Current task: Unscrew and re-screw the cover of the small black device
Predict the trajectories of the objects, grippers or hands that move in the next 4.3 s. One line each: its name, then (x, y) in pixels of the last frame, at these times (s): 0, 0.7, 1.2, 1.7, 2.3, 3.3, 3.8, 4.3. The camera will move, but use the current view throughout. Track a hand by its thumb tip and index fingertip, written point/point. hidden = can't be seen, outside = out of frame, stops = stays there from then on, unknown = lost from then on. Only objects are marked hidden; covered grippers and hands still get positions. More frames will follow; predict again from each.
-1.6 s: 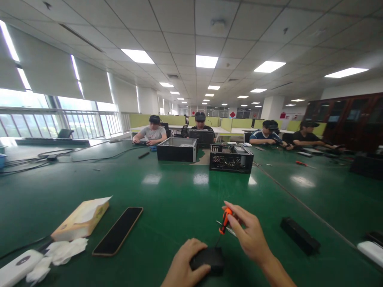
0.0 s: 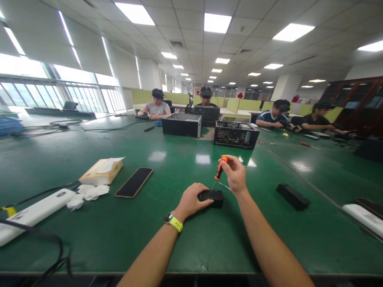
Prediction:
orange and black screwdriver: (218, 174) (216, 177) (215, 176) (216, 179) (230, 184) (229, 181) stops
clear tester screwdriver: (227, 187) (227, 187) (227, 187) (227, 187) (227, 187) (235, 198) stops
right hand: (222, 161)/(223, 158) (223, 163)/(224, 160) (221, 164)/(221, 161) (216, 171)/(219, 167) (237, 181)/(237, 181) (236, 199)/(233, 200) (230, 195)/(227, 195) (235, 198)/(234, 199)

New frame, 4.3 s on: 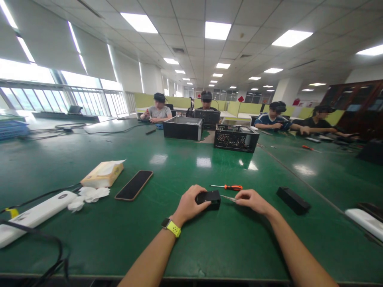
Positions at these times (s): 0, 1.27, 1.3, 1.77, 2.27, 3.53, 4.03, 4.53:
small black rectangular device: (208, 199) (207, 200) (207, 200) (208, 200) (259, 179) stops
small black rectangular device: (293, 200) (293, 200) (293, 200) (293, 200) (293, 200) (251, 189) (223, 199) (207, 210)
left hand: (210, 202)/(208, 193) (208, 204)/(206, 193) (208, 204)/(206, 193) (208, 204)/(206, 185) (214, 219)/(215, 207) unknown
right hand: (235, 202)/(235, 203) (224, 200)/(222, 186) (222, 202)/(220, 186) (211, 206)/(210, 195) (257, 177)/(265, 179) (248, 184)/(251, 175) (221, 198)/(219, 186) (202, 217)/(195, 202)

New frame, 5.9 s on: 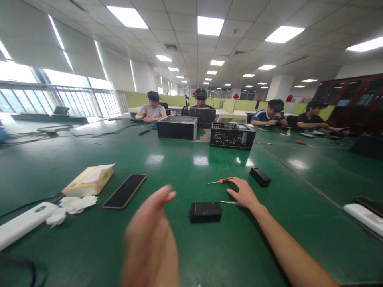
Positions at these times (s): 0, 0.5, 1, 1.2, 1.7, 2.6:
orange and black screwdriver: (224, 181) (224, 181) (224, 181) (224, 181) (224, 181) (235, 189)
right hand: (229, 190)/(228, 181) (230, 188)/(229, 181) (233, 186)/(233, 185) (234, 199)/(234, 193) (231, 184)/(230, 178) (243, 175)/(241, 179)

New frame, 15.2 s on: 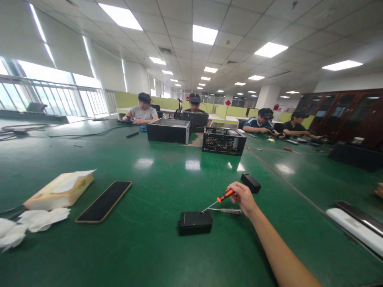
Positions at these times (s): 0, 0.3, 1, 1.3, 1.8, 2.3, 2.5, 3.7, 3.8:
orange and black screwdriver: (221, 199) (222, 200) (225, 198) (223, 199) (212, 192) (213, 193) (208, 198) (202, 206) (200, 203)
right hand: (231, 186)/(229, 191) (233, 184)/(230, 189) (235, 183)/(233, 188) (233, 183)/(232, 188) (208, 179)/(210, 181) (209, 179)/(218, 186) (205, 180)/(215, 188) (200, 198)/(198, 191) (202, 197)/(198, 191)

